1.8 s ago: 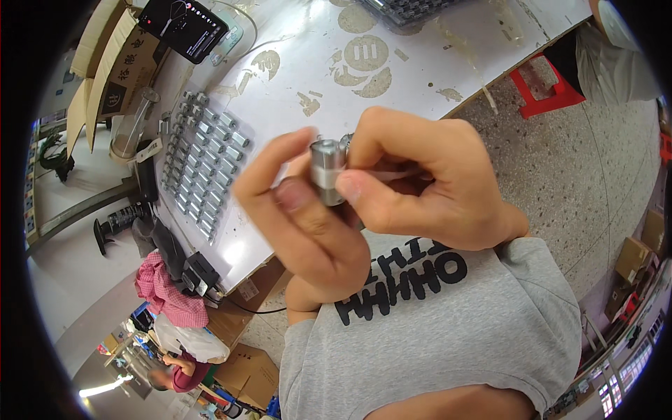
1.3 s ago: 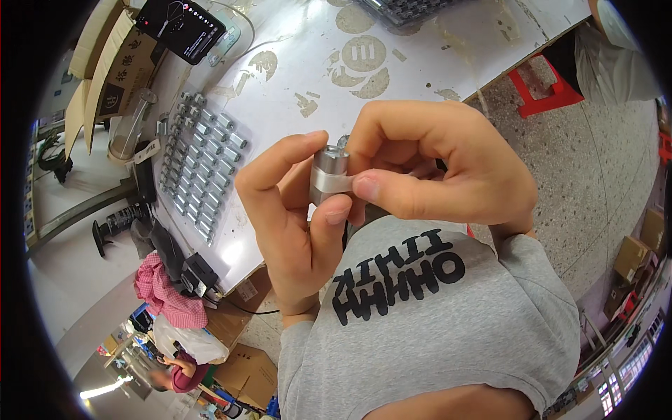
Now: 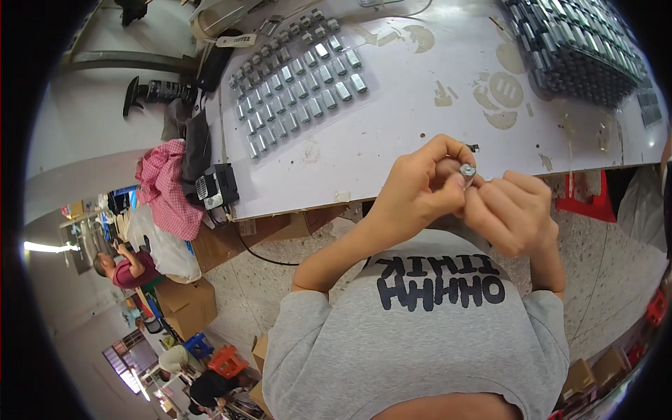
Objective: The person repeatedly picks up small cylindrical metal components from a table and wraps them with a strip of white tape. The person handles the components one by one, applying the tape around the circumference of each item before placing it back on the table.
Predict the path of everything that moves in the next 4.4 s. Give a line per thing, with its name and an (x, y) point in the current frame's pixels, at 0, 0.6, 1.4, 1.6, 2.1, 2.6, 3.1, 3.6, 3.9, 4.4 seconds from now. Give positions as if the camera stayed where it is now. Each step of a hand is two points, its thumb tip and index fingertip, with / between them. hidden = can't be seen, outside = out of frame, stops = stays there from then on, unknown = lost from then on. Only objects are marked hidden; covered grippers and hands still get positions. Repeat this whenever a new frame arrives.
small silver metal motor: (466, 174) (464, 136) (493, 181) (501, 181) (509, 151) (462, 170) (430, 178) (275, 62) (289, 44) (293, 47)
left hand: (456, 173)/(463, 163) (431, 95)/(461, 109) (482, 215)/(481, 150) (488, 225)/(484, 150) (504, 172)/(494, 109) (450, 183)/(464, 166) (429, 185)/(443, 179) (279, 64)/(270, 51) (291, 51)/(286, 40) (291, 58)/(290, 52)
right hand: (472, 201)/(476, 204) (475, 148)/(480, 143) (504, 196)/(506, 199) (502, 190)/(504, 192) (493, 171)/(501, 166) (471, 191)/(477, 189) (442, 193)/(443, 195) (519, 173)/(505, 178) (555, 198)/(544, 204) (609, 262)/(607, 258)

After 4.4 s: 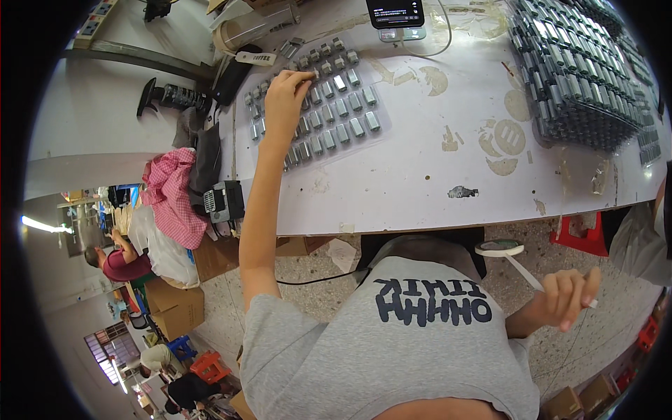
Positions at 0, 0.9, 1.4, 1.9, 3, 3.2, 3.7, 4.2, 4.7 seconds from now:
small silver metal motor: hidden (307, 77) (317, 100) (433, 193) (436, 185) (437, 192) (450, 198) (456, 202) (450, 212)
roll of white tape: (500, 248) (479, 256) (458, 240) (456, 255) hidden hidden (470, 241) hidden hidden
left hand: (310, 83)/(310, 78) (306, 81)/(299, 70) (321, 108)/(322, 97) (423, 217)/(423, 160) (428, 201)/(422, 168) (430, 204)/(426, 171) (451, 217)/(445, 158) (455, 216)/(453, 159) (447, 230)/(446, 168)
right hand: (589, 304)/(587, 301) (620, 329)/(623, 318) (490, 259)/(482, 245) (444, 217)/(447, 213) (444, 206)/(452, 198) (456, 215)/(457, 213) (455, 205)/(463, 204) (474, 226)/(470, 222) (462, 223)/(460, 221)

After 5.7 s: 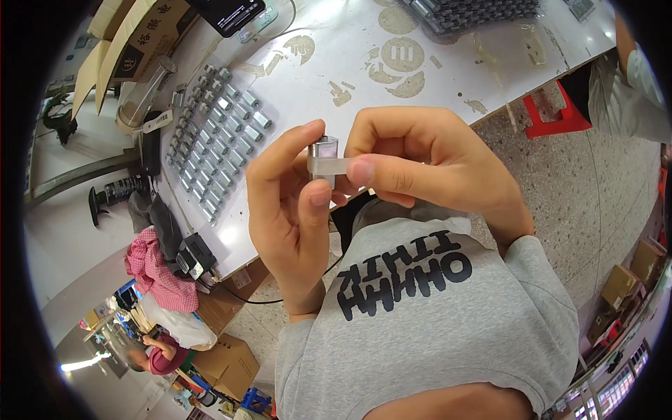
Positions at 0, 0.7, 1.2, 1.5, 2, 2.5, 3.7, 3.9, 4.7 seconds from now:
small silver metal motor: (323, 162) (337, 162) (325, 150) (324, 155) (324, 160) (331, 151) (189, 121) (191, 116) (197, 119)
roll of white tape: hidden hidden hidden (416, 159) hidden hidden (353, 183) (348, 182) (489, 170)
left hand: (312, 180)/(307, 126) (323, 192)/(315, 136) (313, 168)/(297, 116) (305, 174)/(295, 121) (296, 172)/(307, 129) (351, 163)/(325, 134) (192, 128)/(190, 118) (193, 119)/(187, 111) (196, 119)/(190, 108)
right hand: (357, 177)/(362, 188) (334, 178)/(362, 164) (353, 163)/(347, 167) (357, 171)/(354, 171) (351, 172)/(358, 161) (360, 168)/(362, 158) (394, 157)/(392, 155) (400, 158)/(395, 161) (617, 171)/(591, 77)

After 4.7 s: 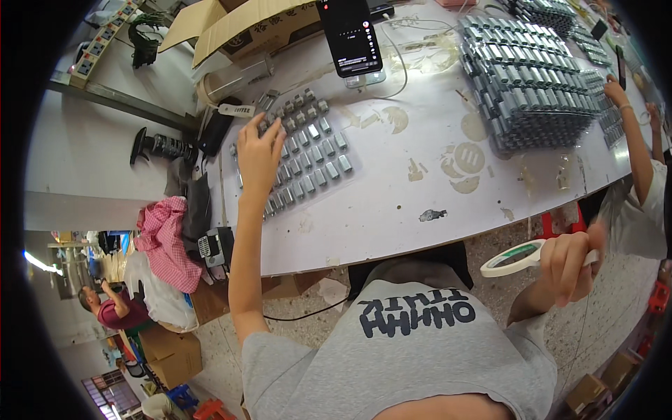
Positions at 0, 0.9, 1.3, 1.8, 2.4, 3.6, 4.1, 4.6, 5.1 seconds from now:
small silver metal motor: hidden hidden hidden (258, 150) (385, 182) (375, 215) (392, 200) (398, 209) (407, 216)
roll of white tape: (514, 258) (460, 186) (458, 203) (444, 213) (407, 233) (469, 168) (472, 178) (451, 245) hidden
left hand: (283, 132)/(281, 119) (267, 143)/(265, 130) (265, 150)/(260, 137) (257, 153)/(254, 144) (391, 209)/(374, 153) (367, 224)/(349, 186) (390, 213)/(381, 174) (391, 219)/(383, 182) (396, 221)/(406, 189)
right hand: (586, 268)/(583, 217) (536, 151)/(524, 153) (519, 158)/(501, 153) (502, 168)/(487, 174) (404, 212)/(406, 207) (407, 228)/(411, 220) (405, 218)/(415, 207) (421, 225)/(418, 223) (421, 234)/(421, 215)

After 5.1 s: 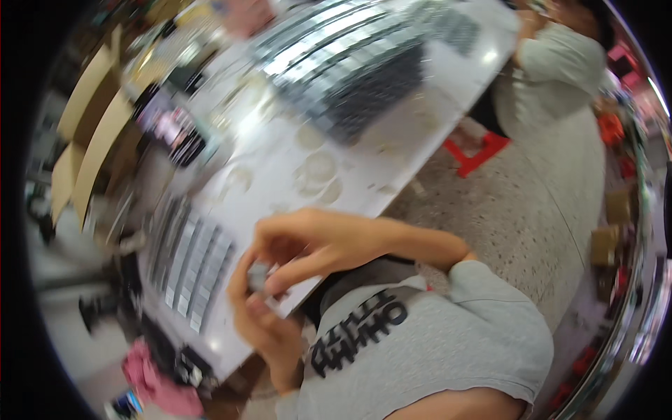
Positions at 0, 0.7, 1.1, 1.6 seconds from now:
small silver metal motor: (259, 278) (268, 277) (273, 265) (268, 271)
left hand: (248, 291)/(250, 253) (291, 279)/(251, 252) (257, 283)/(241, 274) (273, 278)/(252, 247)
right hand: (276, 288)/(273, 268) (278, 273)/(285, 270) (287, 276)/(287, 256) (277, 276)/(275, 255)

